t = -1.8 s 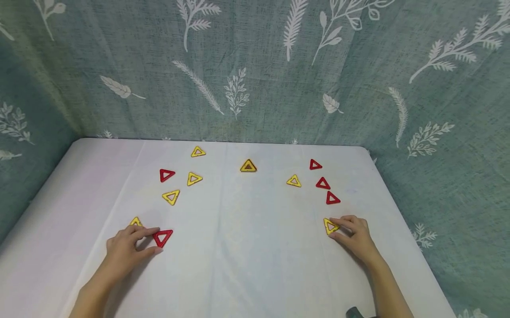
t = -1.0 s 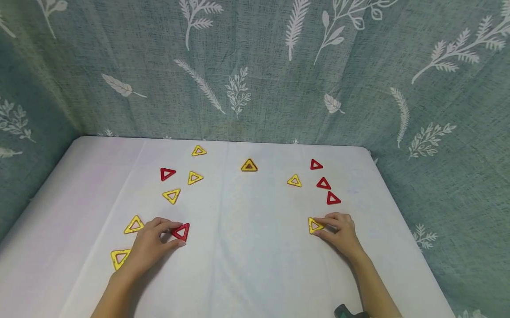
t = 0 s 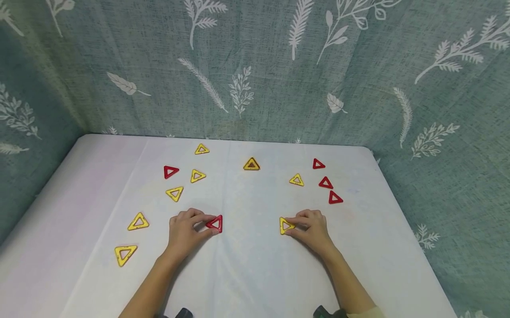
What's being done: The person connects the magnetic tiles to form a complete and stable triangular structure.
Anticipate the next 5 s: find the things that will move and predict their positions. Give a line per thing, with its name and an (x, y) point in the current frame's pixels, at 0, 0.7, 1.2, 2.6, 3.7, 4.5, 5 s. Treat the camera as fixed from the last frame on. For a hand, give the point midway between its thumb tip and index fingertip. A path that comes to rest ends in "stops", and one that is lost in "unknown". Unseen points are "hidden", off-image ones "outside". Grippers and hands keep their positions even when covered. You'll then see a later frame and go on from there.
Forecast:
red triangular magnetic tile: (216, 223) (233, 223) (246, 226) stops
yellow triangular magnetic tile: (285, 226) (265, 224) (260, 225) stops
yellow triangular magnetic tile: (124, 254) (124, 254) (124, 254) (124, 254) (124, 254) (125, 254) (136, 250)
left hand: (210, 223) (228, 222) (241, 224) (224, 234) (141, 240) (116, 255) (129, 252)
right hand: (279, 225) (259, 224) (253, 225) stops

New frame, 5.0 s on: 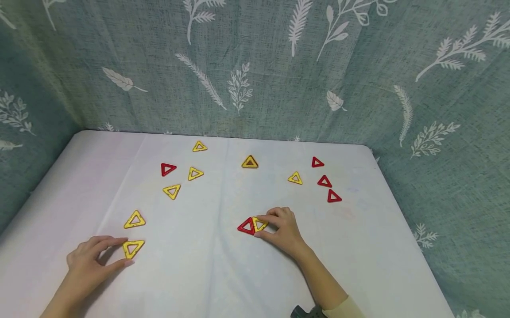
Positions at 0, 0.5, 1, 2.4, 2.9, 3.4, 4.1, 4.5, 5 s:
yellow triangular magnetic tile: (132, 248) (163, 245) (195, 233) (237, 223) (237, 224) (238, 221) (243, 214) stops
left hand: (125, 251) (155, 246) (187, 235) (228, 221) (228, 222) (233, 223) (218, 223) (197, 225) (153, 216)

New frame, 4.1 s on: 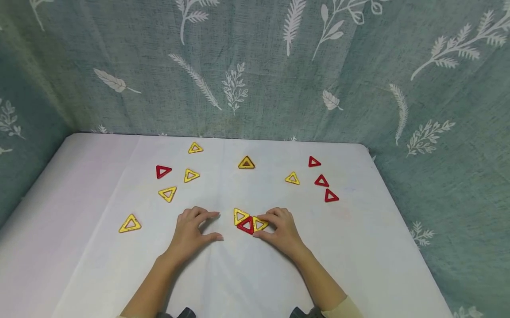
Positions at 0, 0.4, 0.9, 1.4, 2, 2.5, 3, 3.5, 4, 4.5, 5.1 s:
yellow triangular magnetic tile: (130, 224) (130, 224) (130, 224) (130, 224) (133, 226) (144, 220) (162, 224) (183, 226) (196, 229) (221, 229) (233, 229)
left hand: (215, 225) (193, 227) (148, 219) (120, 228) (127, 226) (134, 220) (152, 225) (173, 226) (192, 226) (218, 227) (230, 227)

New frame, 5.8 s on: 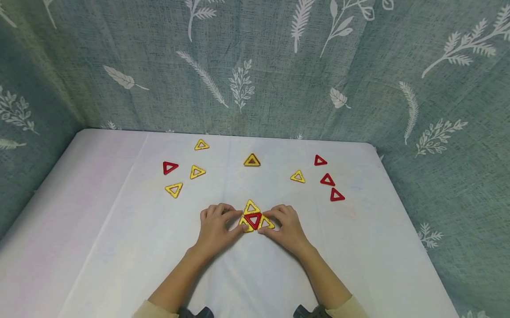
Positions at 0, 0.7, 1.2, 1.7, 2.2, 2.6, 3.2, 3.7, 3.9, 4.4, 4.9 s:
yellow triangular magnetic tile: (246, 226) (244, 230) (244, 232) (243, 232) (243, 232) (244, 234) (247, 235) (254, 238) (255, 239) (256, 238) (257, 229)
right hand: (254, 222) (255, 220) (255, 223) (256, 226) (257, 224) (254, 224) (252, 225) (251, 222) (249, 228) (250, 234) (255, 229)

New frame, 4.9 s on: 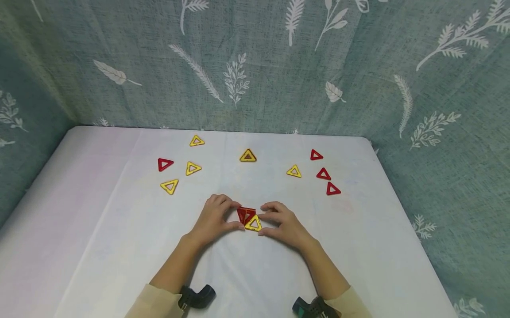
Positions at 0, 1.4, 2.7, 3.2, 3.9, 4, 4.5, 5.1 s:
red triangular magnetic tile: (245, 216) (247, 219) (248, 210) (247, 189) (247, 171) stops
left hand: (237, 216) (236, 219) (237, 213) (237, 193) (235, 173) (235, 172) (229, 178) (203, 201)
right hand: (252, 225) (250, 217) (247, 212) (245, 192) (245, 173) (245, 173) (247, 174) (251, 181)

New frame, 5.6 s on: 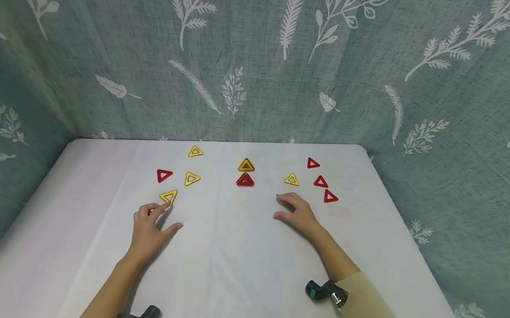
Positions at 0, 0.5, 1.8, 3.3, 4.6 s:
yellow triangular magnetic tile: (169, 196) (169, 196) (176, 205) (223, 214) (244, 217)
red triangular magnetic tile: (330, 197) (330, 197) (325, 200) (281, 209) (256, 216)
left hand: (171, 214) (159, 212) (167, 205) (215, 215) (235, 216)
right hand: (268, 205) (296, 215) (319, 200) (274, 208) (250, 215)

